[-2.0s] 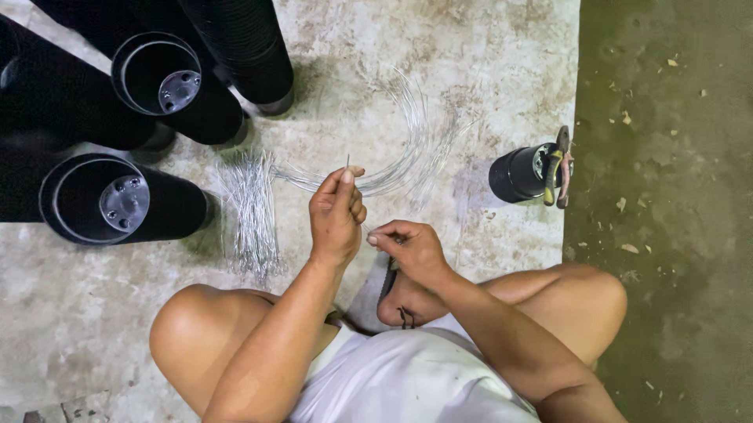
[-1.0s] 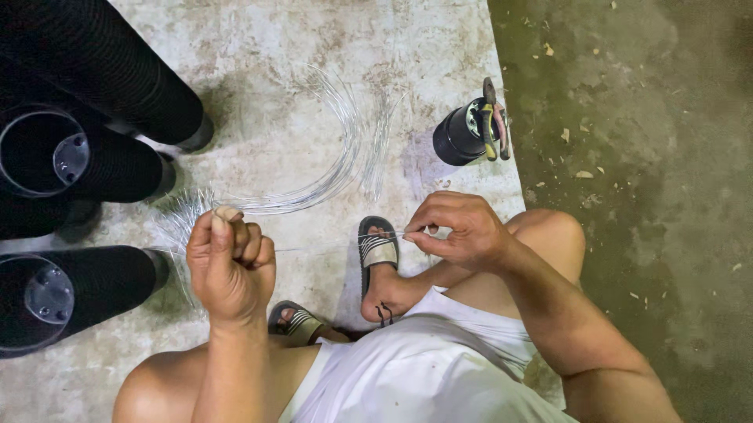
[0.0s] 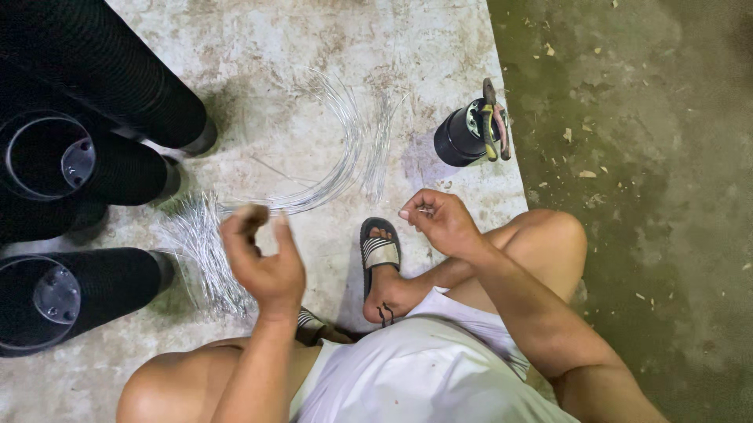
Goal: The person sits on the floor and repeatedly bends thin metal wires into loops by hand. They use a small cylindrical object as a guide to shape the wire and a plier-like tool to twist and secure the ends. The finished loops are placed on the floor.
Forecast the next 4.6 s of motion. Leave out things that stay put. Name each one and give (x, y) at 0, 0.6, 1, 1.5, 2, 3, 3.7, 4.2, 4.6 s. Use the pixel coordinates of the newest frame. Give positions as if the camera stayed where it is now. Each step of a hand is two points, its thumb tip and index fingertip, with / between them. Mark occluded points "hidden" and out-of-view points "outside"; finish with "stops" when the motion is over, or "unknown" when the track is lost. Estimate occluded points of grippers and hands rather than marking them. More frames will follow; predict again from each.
long thin metal wire strands: (359, 200) (364, 234) (362, 236) (363, 236) (366, 238) (359, 233) (369, 244) stops
left hand: (281, 214)/(258, 205) (368, 240)/(370, 235) (361, 235)/(365, 233) (361, 233)/(362, 230) (365, 242)/(363, 241) (367, 252)/(358, 258) (364, 249)/(358, 257) (365, 255)/(360, 254) (367, 244)/(375, 252)
right hand: (403, 214)/(405, 215) (376, 236)/(374, 239) (377, 239)/(371, 241) (375, 235)/(374, 240) (382, 246)/(374, 243) (388, 246)/(386, 250) (388, 258)/(375, 245) (384, 245)/(383, 248) (382, 247)/(378, 245)

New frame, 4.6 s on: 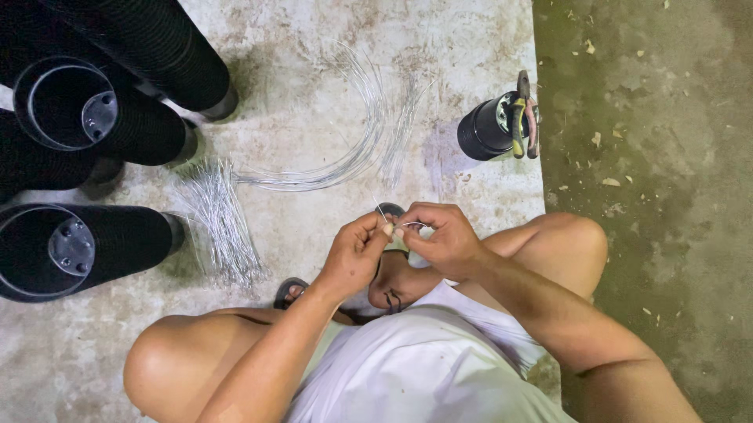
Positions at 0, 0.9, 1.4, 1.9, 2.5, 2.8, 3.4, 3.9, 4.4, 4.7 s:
long thin metal wire strands: (391, 224) (414, 221) (447, 206) (340, 199) (328, 184) (323, 185) (327, 168) (333, 177) (356, 199) (353, 199)
short metal wire with hooked end: hidden hidden hidden hidden (399, 151) (404, 157) (414, 169) (406, 171) (375, 160) (369, 165)
left hand: (390, 228)/(396, 237) (397, 234)/(406, 222) (386, 240)/(392, 227) (340, 201)/(352, 202) (330, 194)/(346, 195) (327, 194)/(336, 182) (325, 186)/(329, 170) (333, 197)/(337, 183) (352, 202)/(371, 200) (352, 201)/(370, 194)
right hand: (404, 233)/(400, 229) (421, 214)/(438, 231) (532, 138)/(554, 164) (443, 108)/(437, 106) (387, 184)/(389, 185) (401, 196)/(399, 198) (421, 230)/(412, 223) (417, 227)/(407, 220) (374, 229)/(369, 230) (369, 233)/(364, 234)

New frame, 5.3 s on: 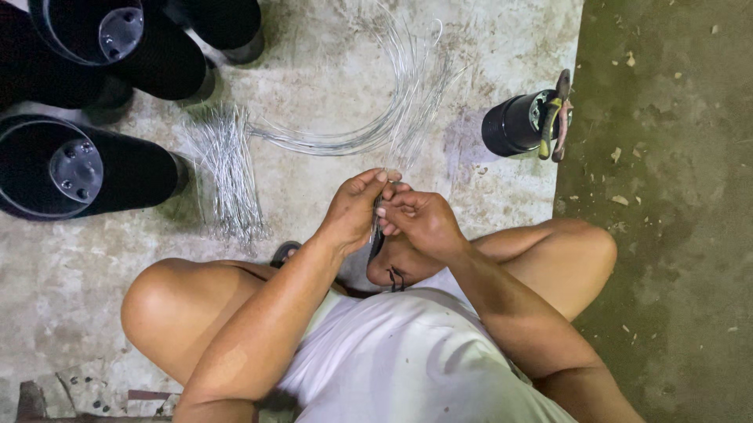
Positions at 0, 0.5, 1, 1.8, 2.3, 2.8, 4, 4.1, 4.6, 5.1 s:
long thin metal wire strands: (386, 174) (405, 178) (404, 172) (325, 217) (323, 215) (323, 223) (321, 226) (319, 219) (366, 203) (313, 221)
short metal wire with hooked end: (413, 118) (458, 110) (449, 140) (412, 161) (426, 169) (427, 175) (404, 185) (406, 186) (424, 192) (412, 197)
left hand: (383, 175)/(398, 178) (394, 191)/(405, 205) (398, 188)/(406, 184) (399, 181)/(405, 154) (408, 183)/(411, 173) (407, 187)/(412, 179) (399, 183)/(398, 177) (400, 183)/(401, 174) (403, 204)/(408, 198) (402, 194)/(409, 185)
right hand: (385, 210)/(383, 215) (497, 97)/(481, 88) (485, 115)/(480, 118) (419, 160)/(417, 165) (442, 168)/(433, 166) (436, 172)/(436, 172) (408, 199)/(412, 193) (406, 201)/(412, 200) (420, 188)/(418, 192) (424, 214)/(427, 212)

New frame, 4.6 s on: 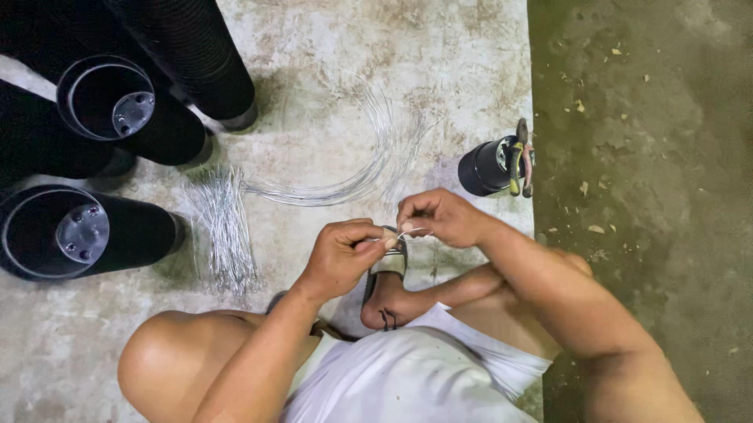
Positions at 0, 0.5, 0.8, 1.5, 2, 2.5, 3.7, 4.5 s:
pliers with yellow and pink handles: (521, 156) (521, 156) (521, 156) (521, 156) (521, 156) (518, 147) (383, 234) (382, 236)
long thin metal wire strands: (353, 247) (305, 267) (307, 265) (306, 270) (308, 255) (357, 231) (324, 300) (323, 303)
short metal wire with hooked end: (406, 233) (395, 238) (409, 248) (394, 230) (391, 228) (391, 211) (356, 214) (360, 216)
left hand: (387, 245)/(392, 240) (385, 236)/(391, 227) (389, 253)/(397, 245) (381, 234)/(388, 221) (376, 233)/(383, 218) (373, 223)/(377, 220) (351, 215)/(365, 224) (360, 218)/(372, 225)
right hand: (402, 229)/(401, 233) (407, 253)/(410, 250) (413, 236)/(412, 233) (404, 236)/(401, 239) (400, 234)/(397, 238) (503, 179)/(535, 156) (405, 254)/(398, 243) (405, 255)/(403, 245)

